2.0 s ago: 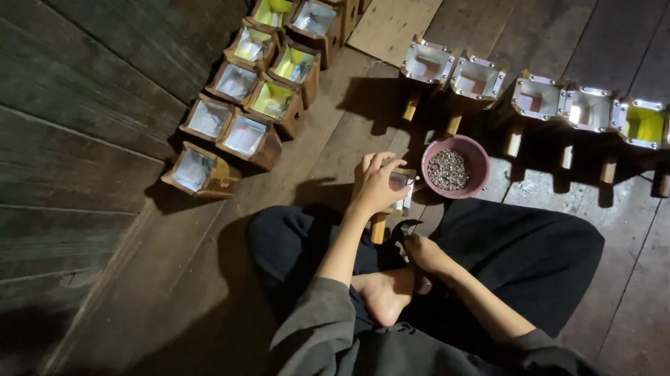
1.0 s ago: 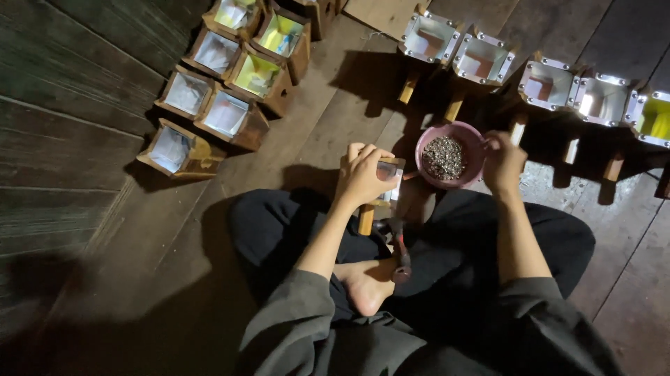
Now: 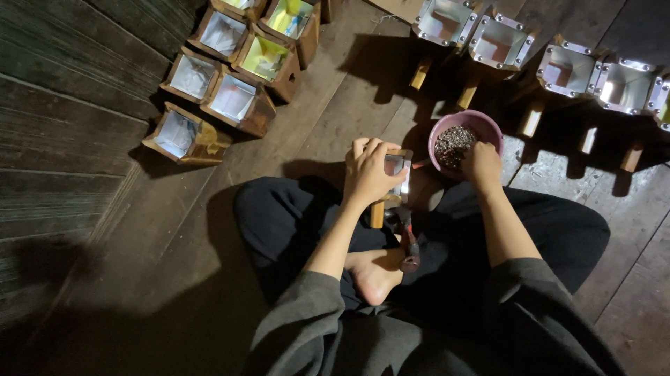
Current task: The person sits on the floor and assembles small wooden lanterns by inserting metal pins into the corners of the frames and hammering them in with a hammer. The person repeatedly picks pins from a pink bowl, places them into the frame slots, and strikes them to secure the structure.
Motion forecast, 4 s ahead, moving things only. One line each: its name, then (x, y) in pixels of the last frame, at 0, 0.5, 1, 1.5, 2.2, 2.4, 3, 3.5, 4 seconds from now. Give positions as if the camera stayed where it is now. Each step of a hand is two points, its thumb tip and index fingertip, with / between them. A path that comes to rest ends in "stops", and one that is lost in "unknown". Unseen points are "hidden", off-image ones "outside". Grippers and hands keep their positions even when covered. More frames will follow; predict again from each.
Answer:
claw hammer with red and black handle: (408, 238) (408, 238) (408, 238) (408, 238) (413, 225) (442, 206) (446, 184) (446, 202) (426, 232)
left hand: (407, 173)/(397, 153) (406, 169)/(396, 150) (407, 170)/(396, 149) (404, 169)/(395, 149) (404, 173)/(394, 149) (404, 175)/(396, 150) (400, 176)/(395, 148) (402, 176)/(396, 148) (374, 163)/(368, 139)
right hand: (469, 159)/(473, 156) (474, 141)/(476, 142) (410, 157)/(411, 161) (399, 156)/(407, 161) (409, 238)/(414, 231) (440, 228)/(446, 209) (446, 205)/(458, 172) (443, 223)/(455, 196) (425, 242)/(426, 233)

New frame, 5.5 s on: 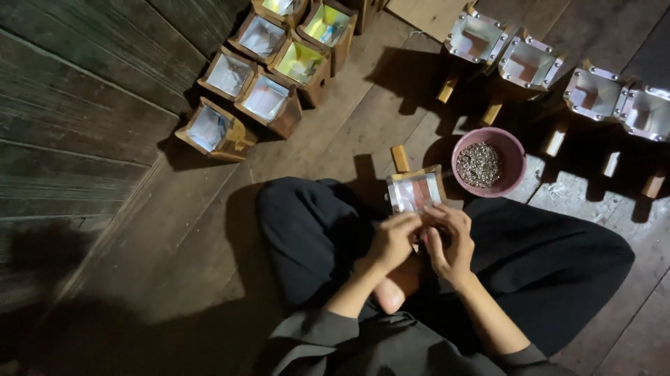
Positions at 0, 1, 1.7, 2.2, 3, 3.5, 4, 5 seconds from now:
claw hammer with red and black handle: hidden hidden (430, 243) (516, 235) (451, 237) (515, 244) (434, 249) (434, 251)
left hand: (410, 227)/(425, 226) (387, 185)/(387, 183) (388, 182)/(392, 181) (387, 186)/(392, 183) (387, 185)/(394, 187) (390, 185)/(397, 185) (398, 191)/(392, 176) (397, 182)/(393, 187)
right hand: (431, 227)/(438, 214) (395, 202)/(396, 194) (410, 250)/(425, 251) (508, 260)/(511, 247) (447, 266)/(464, 230) (498, 269)/(512, 243) (432, 246)/(430, 245) (483, 180)/(494, 179)

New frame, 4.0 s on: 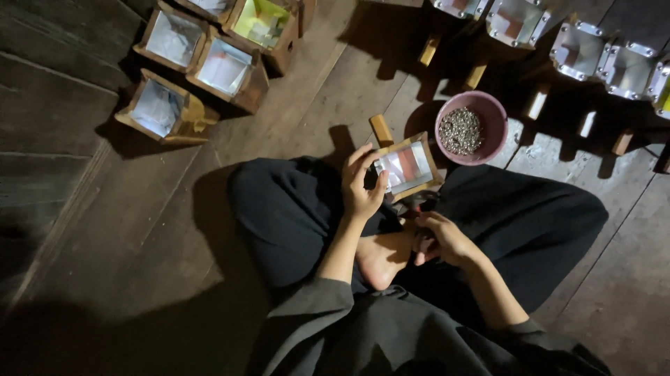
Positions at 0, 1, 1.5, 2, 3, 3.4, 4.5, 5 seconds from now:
claw hammer with red and black handle: (420, 221) (420, 224) (420, 224) (420, 224) (421, 220) (445, 226) (432, 209) (425, 230)
left hand: (386, 169)/(379, 153) (384, 159)/(380, 164) (332, 167)/(344, 166) (335, 160)/(349, 168) (412, 199)/(371, 176) (404, 202)/(368, 166) (409, 196)/(368, 170) (399, 187)/(368, 174)
right hand: (418, 220)/(414, 217) (464, 146)/(474, 144) (472, 140)/(475, 134) (377, 164)/(379, 167) (404, 230)/(409, 223) (447, 264)/(445, 241) (428, 229)/(433, 206) (417, 244)/(416, 234)

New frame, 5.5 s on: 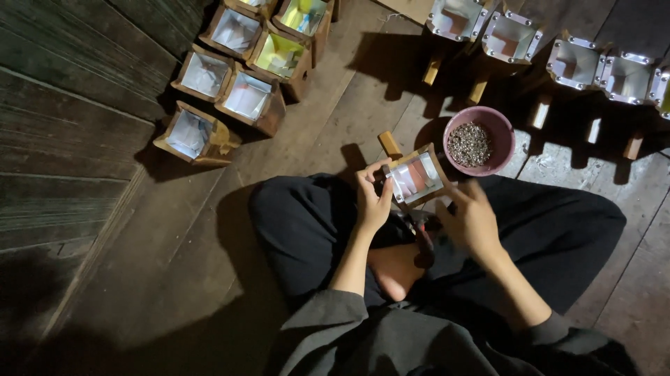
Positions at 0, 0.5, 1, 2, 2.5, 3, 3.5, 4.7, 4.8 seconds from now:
wooden lantern frame with peg handle: (416, 179) (415, 174) (416, 174) (414, 176) (413, 175) (411, 177) (404, 175) (405, 170) (404, 170)
left hand: (391, 177)/(375, 181) (391, 174)/(379, 177) (392, 175)/(378, 178) (419, 213)/(408, 203) (415, 207)/(406, 202) (416, 206)/(406, 204) (423, 199)/(412, 201) (434, 159)/(440, 162) (440, 159)/(443, 159)
right hand: (438, 206)/(437, 196) (407, 178)/(408, 173) (403, 182)/(407, 175) (426, 195)/(426, 193) (424, 197)/(427, 192) (429, 198)/(436, 179) (425, 186)/(434, 175) (426, 181)/(431, 163) (425, 181)/(430, 163)

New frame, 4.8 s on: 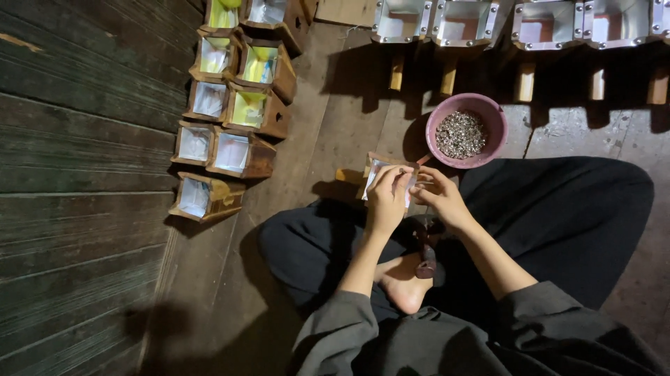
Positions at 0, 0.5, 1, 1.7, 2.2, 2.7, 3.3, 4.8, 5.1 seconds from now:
wooden lantern frame with peg handle: (389, 182) (389, 181) (389, 181) (386, 182) (384, 178) (386, 178) (385, 179) (383, 194) (384, 195)
claw hammer with red and black handle: (425, 245) (425, 245) (425, 245) (416, 247) (476, 191) (461, 192) (473, 209) (419, 247) (419, 247)
left hand: (407, 171)/(411, 170) (408, 173)/(410, 170) (410, 173)/(411, 171) (418, 177)/(420, 171) (419, 177)/(418, 173) (417, 178)/(416, 176) (417, 178)/(419, 174) (400, 188)/(379, 168) (400, 189)/(380, 168)
right hand: (410, 190)/(413, 169) (410, 190)/(414, 170) (412, 189)/(415, 168) (395, 240)/(411, 236) (477, 209)/(476, 179) (459, 218)/(464, 179) (465, 226)/(471, 198) (482, 117)/(488, 108) (465, 132)/(467, 129)

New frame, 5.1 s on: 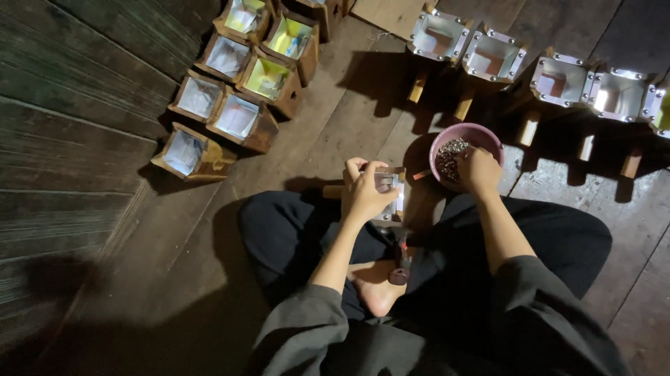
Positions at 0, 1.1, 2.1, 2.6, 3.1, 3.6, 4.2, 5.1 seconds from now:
wooden lantern frame with peg handle: (381, 196) (379, 193) (380, 193) (381, 192) (382, 193) (382, 193) (380, 192) (394, 185)
claw hammer with red and black handle: (401, 254) (401, 254) (401, 253) (442, 217) (427, 206) (426, 208) (438, 214) (407, 249)
left hand: (398, 194)/(383, 169) (397, 192)/(382, 170) (399, 192)/(382, 169) (400, 190)/(382, 164) (399, 190)/(382, 169) (398, 200)/(384, 169) (399, 198)/(382, 167) (407, 175)/(424, 164)
right hand: (460, 158)/(463, 156) (404, 180)/(405, 181) (376, 248)/(397, 247) (436, 238)/(435, 224) (425, 234)/(431, 198) (425, 236)/(430, 203) (429, 238)/(439, 208) (399, 251)/(407, 255)

